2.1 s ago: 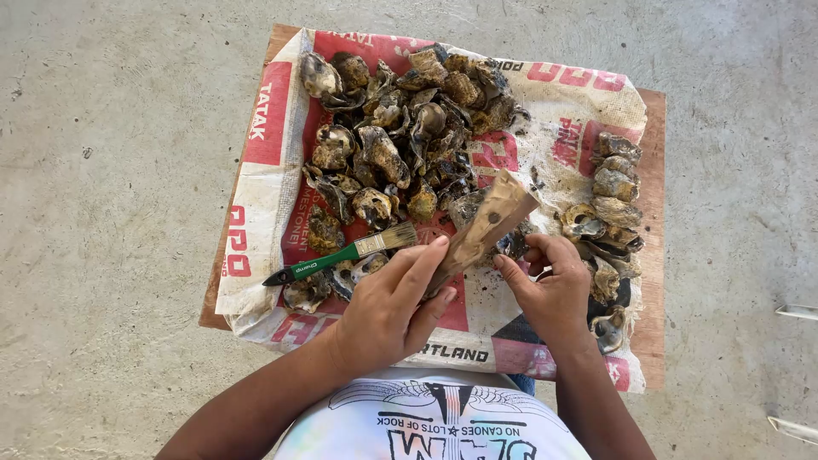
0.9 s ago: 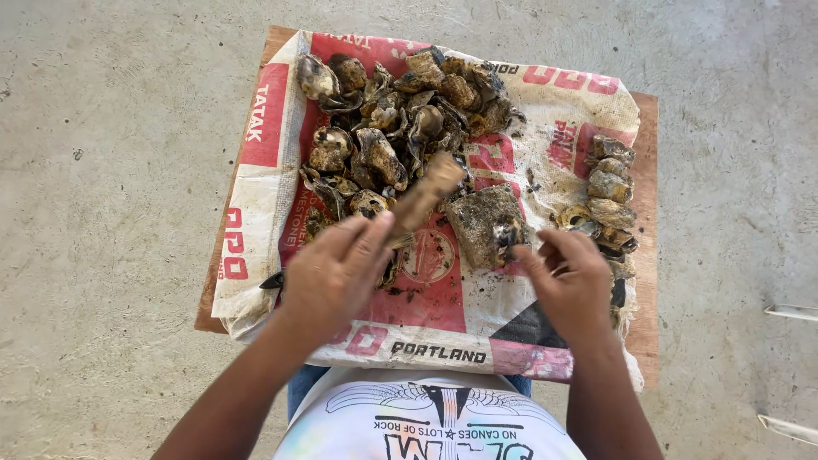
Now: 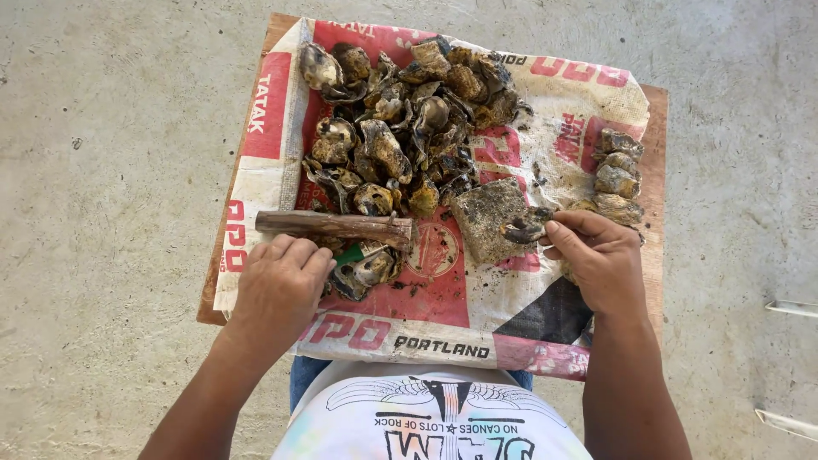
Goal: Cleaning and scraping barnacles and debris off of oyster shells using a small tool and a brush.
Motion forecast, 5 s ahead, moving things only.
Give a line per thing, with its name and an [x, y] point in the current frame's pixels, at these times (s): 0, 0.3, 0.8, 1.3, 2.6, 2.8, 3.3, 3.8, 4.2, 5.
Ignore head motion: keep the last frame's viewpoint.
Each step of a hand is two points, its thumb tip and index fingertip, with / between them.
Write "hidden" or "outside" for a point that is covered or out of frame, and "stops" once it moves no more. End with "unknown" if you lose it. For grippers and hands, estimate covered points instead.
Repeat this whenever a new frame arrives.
green-handled paintbrush: [348, 256] [351, 264] [396, 260] [451, 234] [440, 248] [468, 243] [467, 252] [466, 253] [469, 248] [442, 246]
left hand: [332, 267]/[325, 248] [347, 300]/[337, 259] [371, 280]/[379, 257] [423, 264]/[444, 233] [423, 283]/[435, 255] [441, 279]/[453, 252] [439, 291]/[451, 266] [440, 290]/[443, 270] [448, 286]/[455, 264] [410, 276]/[428, 248]
right hand: [556, 229]/[552, 220] [553, 242]/[552, 228] [543, 245]/[557, 219] [542, 246]/[551, 222] [535, 239]/[576, 200] [531, 237]/[571, 201] [538, 240]/[575, 205] [539, 240]/[574, 206] [547, 238]/[576, 208] [540, 241]/[545, 227]

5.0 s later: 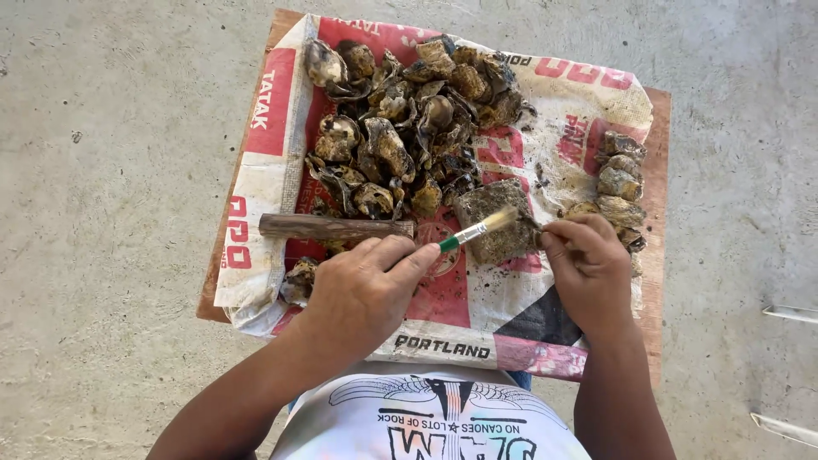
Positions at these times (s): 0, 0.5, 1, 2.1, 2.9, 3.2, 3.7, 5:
green-handled paintbrush: [449, 244] [472, 240] [447, 229] [492, 253] [461, 221] [457, 225] [493, 246] [488, 253]
dark oyster shell: [524, 231] [529, 233] [527, 235] [543, 214] [547, 210] [547, 213] [552, 208] [553, 209]
left hand: [414, 274]/[433, 246] [438, 274]/[457, 240] [432, 257]/[439, 232] [452, 269]/[468, 242] [438, 260]/[452, 228] [437, 263]/[454, 236] [465, 268]/[473, 243] [444, 278]/[464, 248]
right hand: [543, 240]/[548, 227] [550, 239]/[547, 234] [544, 243]/[549, 238] [565, 226]/[562, 217] [568, 222]/[571, 210] [574, 221]/[575, 210] [579, 223]/[578, 213] [586, 218]/[582, 212]

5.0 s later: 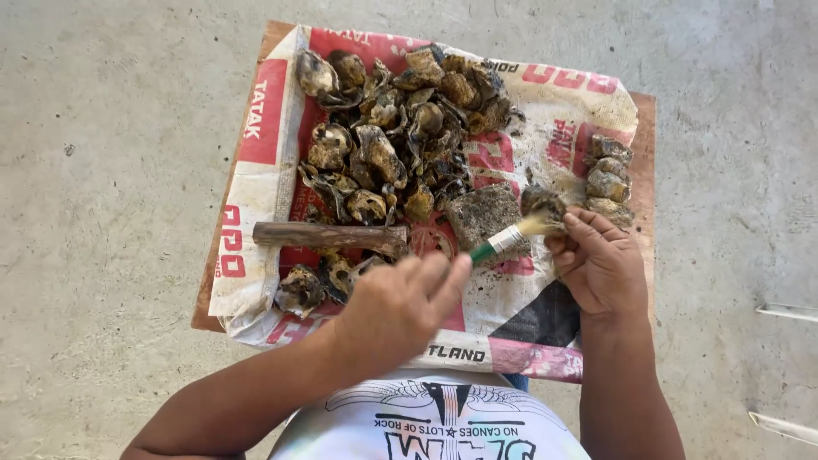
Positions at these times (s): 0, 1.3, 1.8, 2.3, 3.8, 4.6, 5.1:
wooden stick: [331, 236] [331, 236] [331, 236] [331, 236] [337, 232] [464, 231] [470, 228]
green-handled paintbrush: [481, 253] [411, 242] [402, 259] [392, 238] [323, 164] stops
dark oyster shell: [543, 208] [642, 175] [607, 129] [618, 116] stops
yellow-brown oyster shell: [489, 115] [489, 115] [489, 115] [489, 115] [508, 229] [516, 231] [518, 230]
left hand: [437, 278]/[457, 248] [394, 268]/[395, 243] [385, 286]/[385, 259] [376, 268]/[373, 242] [330, 252]/[325, 217] [448, 263]/[441, 222] [449, 264]/[439, 221]
right hand: [576, 217]/[572, 210] [673, 182]/[674, 173] [625, 124]/[622, 123] [591, 127]/[600, 109] [533, 247]/[533, 234] [514, 257]/[526, 231] [507, 257]/[523, 230]

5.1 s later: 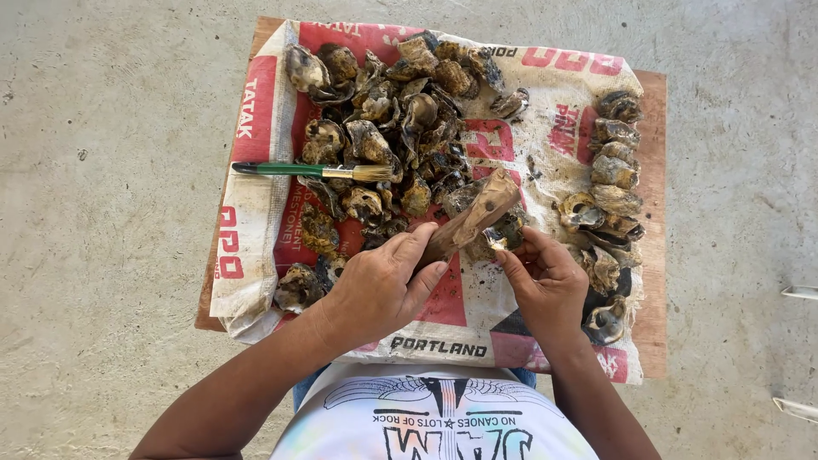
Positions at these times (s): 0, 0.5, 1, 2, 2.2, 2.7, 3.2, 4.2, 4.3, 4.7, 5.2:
wooden stick: [456, 231] [454, 233] [461, 243] [484, 235] [464, 233] [466, 238] [358, 265] [307, 282] stops
green-handled paintbrush: [313, 170] [313, 170] [313, 170] [313, 170] [313, 170] [313, 170] [313, 170] [341, 201] [384, 224] [459, 242] [445, 229]
yellow-brown oyster shell: [506, 233] [506, 230] [506, 237] [510, 241] [505, 233] [505, 239] [487, 230] [504, 216] [508, 219] stops
left hand: [440, 268]/[429, 224] [440, 269]/[426, 225] [445, 271]/[432, 225] [454, 284]/[440, 225] [447, 272]/[435, 226] [448, 270]/[435, 224] [346, 295]/[346, 245] [325, 230]/[328, 197] [370, 255]/[380, 216] [432, 277]/[452, 242] [430, 269]/[442, 237]
right hand: [504, 257]/[521, 229] [502, 255]/[518, 231] [503, 253]/[520, 231] [491, 254]/[515, 225] [491, 252]/[516, 223] [492, 254]/[519, 225] [511, 244]/[529, 216] [536, 214]/[542, 205] [542, 219]/[545, 211] stops

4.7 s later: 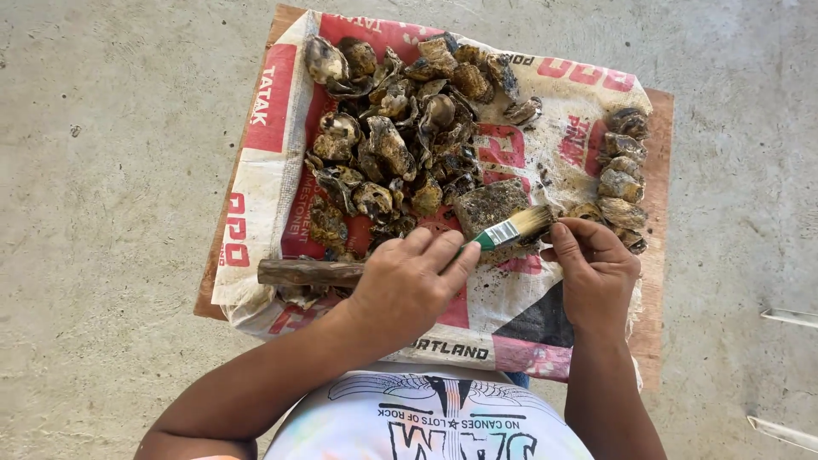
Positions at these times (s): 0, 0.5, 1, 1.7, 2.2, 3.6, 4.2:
green-handled paintbrush: [478, 243] [463, 229] [489, 242] [468, 230] [467, 233] [456, 250] [461, 236]
left hand: [448, 276]/[472, 243] [446, 268]/[461, 237] [452, 276]/[475, 234] [437, 266]/[456, 226] [432, 278]/[453, 237] [432, 295]/[452, 257] [432, 279]/[448, 242]

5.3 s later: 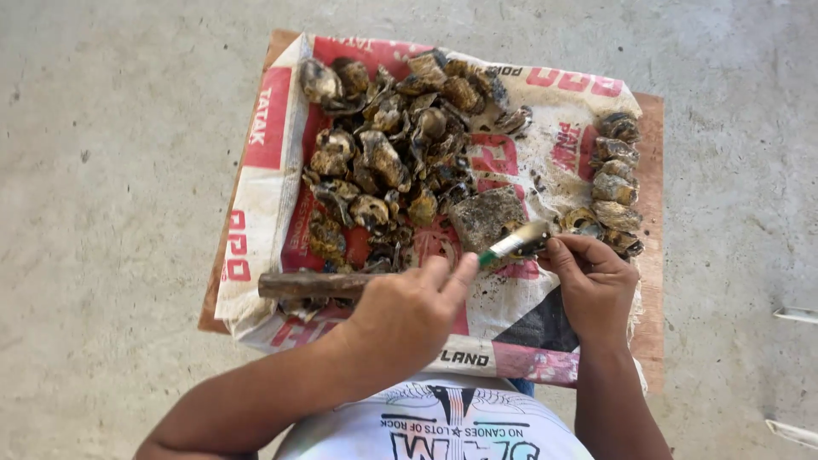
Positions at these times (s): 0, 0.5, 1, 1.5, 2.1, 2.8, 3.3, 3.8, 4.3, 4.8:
green-handled paintbrush: [483, 259] [469, 253] [472, 241] [462, 213] [451, 232] [478, 264] [453, 232] [475, 269] [477, 249] [472, 249]
left hand: [440, 285]/[463, 251] [436, 287]/[458, 248] [436, 271]/[453, 237] [434, 255]/[452, 224] [426, 270]/[438, 233] [429, 289]/[453, 253] [428, 270]/[443, 239] [436, 286]/[456, 252] [436, 284]/[460, 243] [443, 285]/[462, 250]

